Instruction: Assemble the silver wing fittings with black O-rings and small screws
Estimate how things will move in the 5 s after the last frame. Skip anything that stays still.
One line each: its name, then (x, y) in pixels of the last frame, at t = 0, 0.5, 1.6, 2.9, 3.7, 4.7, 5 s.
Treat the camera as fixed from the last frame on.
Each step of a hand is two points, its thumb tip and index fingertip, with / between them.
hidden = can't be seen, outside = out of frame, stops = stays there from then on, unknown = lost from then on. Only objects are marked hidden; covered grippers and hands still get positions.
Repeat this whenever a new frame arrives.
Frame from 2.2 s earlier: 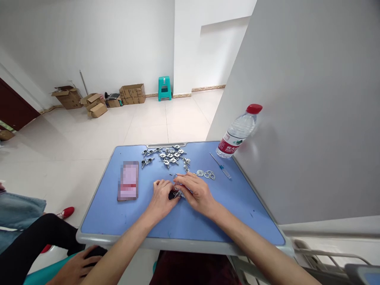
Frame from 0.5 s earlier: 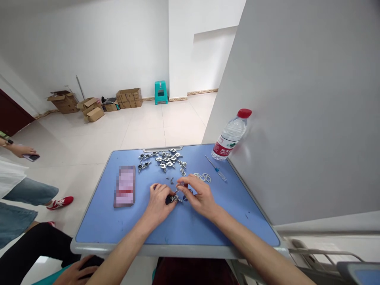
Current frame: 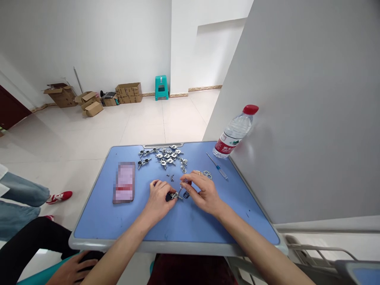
silver wing fitting: (174, 196) (174, 195) (174, 196) (174, 191) (185, 152) (189, 153) (189, 153)
silver wing fitting: (140, 164) (140, 164) (140, 164) (140, 164) (140, 164) (140, 163) (151, 187)
left hand: (174, 195)/(175, 196) (174, 196)/(175, 196) (171, 197)/(174, 197) (159, 198)/(172, 187) (160, 197)/(171, 190) (137, 168)/(142, 162) (146, 189)/(151, 176)
right hand: (184, 183)/(180, 183) (180, 186)/(179, 188) (187, 180)/(184, 183) (181, 192)/(177, 193) (188, 155)/(186, 152) (196, 166)/(191, 169) (198, 166)/(190, 162)

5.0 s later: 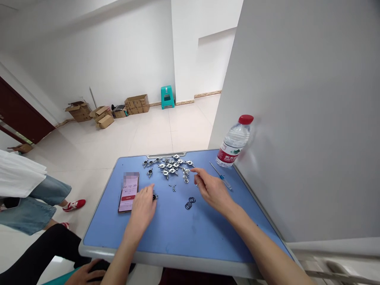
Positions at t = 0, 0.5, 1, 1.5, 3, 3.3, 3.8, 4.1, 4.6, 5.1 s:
silver wing fitting: (154, 197) (164, 202) (166, 204) (173, 204) stops
left hand: (149, 199)/(154, 186) (160, 207)/(165, 193) (161, 209)/(168, 197) (170, 208)/(175, 205) (170, 209)/(174, 201) (170, 209)/(175, 200) (170, 208)/(174, 201) (172, 208)/(175, 203) stops
right hand: (197, 177)/(190, 173) (192, 182)/(187, 182) (192, 183)/(187, 181) (193, 184)/(189, 181) (203, 181)/(199, 182) (208, 179)/(204, 179) (202, 182)/(200, 180) (201, 183)/(196, 182) (200, 185)/(195, 185) (195, 201)/(192, 196)

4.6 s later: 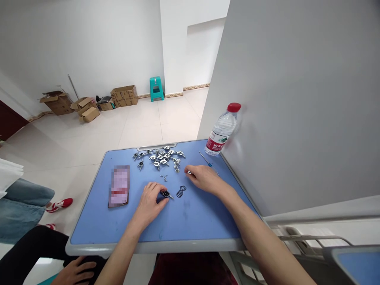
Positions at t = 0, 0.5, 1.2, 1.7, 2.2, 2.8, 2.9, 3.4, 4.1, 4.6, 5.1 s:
right hand: (190, 174)/(186, 174) (186, 189)/(183, 185) (187, 186)/(184, 186) (187, 187)/(180, 188) (187, 177)/(183, 180) (180, 172)/(176, 170) (180, 172)/(176, 169) (181, 173)/(177, 171) (185, 173)/(181, 173) (181, 195)/(176, 190) (182, 188)/(180, 192)

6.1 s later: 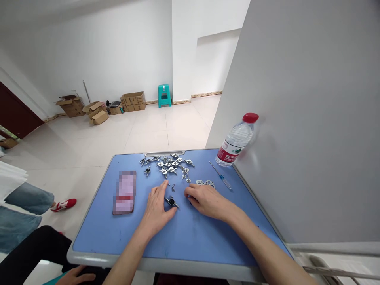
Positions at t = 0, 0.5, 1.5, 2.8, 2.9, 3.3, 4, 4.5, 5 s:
small round silver cap: (188, 180) (188, 180) (188, 180) (188, 180) (188, 180) (188, 178) (178, 194) (172, 198) (173, 199)
left hand: (173, 207)/(170, 181) (173, 207)/(172, 182) (169, 206)/(172, 187) (170, 204)/(174, 200) stops
right hand: (192, 196)/(188, 200) (192, 196)/(188, 199) (195, 191)/(191, 194) (202, 181)/(196, 181) (202, 179)/(194, 177) (195, 177)/(188, 178) (183, 193)/(182, 196) (178, 198)/(178, 200) (178, 198)/(177, 201)

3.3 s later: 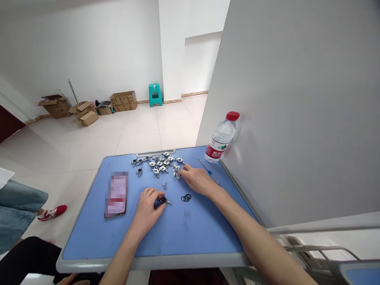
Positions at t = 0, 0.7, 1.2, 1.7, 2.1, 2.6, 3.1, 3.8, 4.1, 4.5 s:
small round silver cap: (179, 176) (169, 192) (164, 196) (165, 198) stops
right hand: (185, 175)/(180, 176) (175, 191)/(173, 193) (170, 196)/(170, 198) (170, 196)/(169, 199) (169, 201)/(170, 204) (167, 202)/(169, 203) (169, 204)/(170, 207) (189, 176)/(186, 178) (197, 176)/(194, 177) (192, 181)/(191, 179)

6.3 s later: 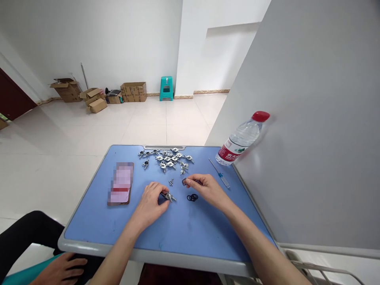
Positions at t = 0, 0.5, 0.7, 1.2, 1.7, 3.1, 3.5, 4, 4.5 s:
flat silver ring plate: (185, 182) (181, 184) (180, 184) (174, 189) (172, 193) (173, 199) (171, 199) (170, 195) (169, 194)
left hand: (165, 200)/(170, 196) (157, 202)/(169, 195) (155, 202)/(169, 195) (166, 193)/(169, 193) (169, 195)/(169, 203) (161, 199)/(169, 195) (163, 198)/(170, 197) (161, 201)/(171, 196) (169, 197)/(171, 194)
right hand: (186, 179)/(186, 188) (183, 183)/(183, 189) (182, 183)/(183, 191) (178, 189)/(174, 193) (174, 193)/(175, 199) (178, 197)/(176, 203) (176, 199)/(173, 204) (174, 195)/(172, 200) (174, 194)/(173, 198)

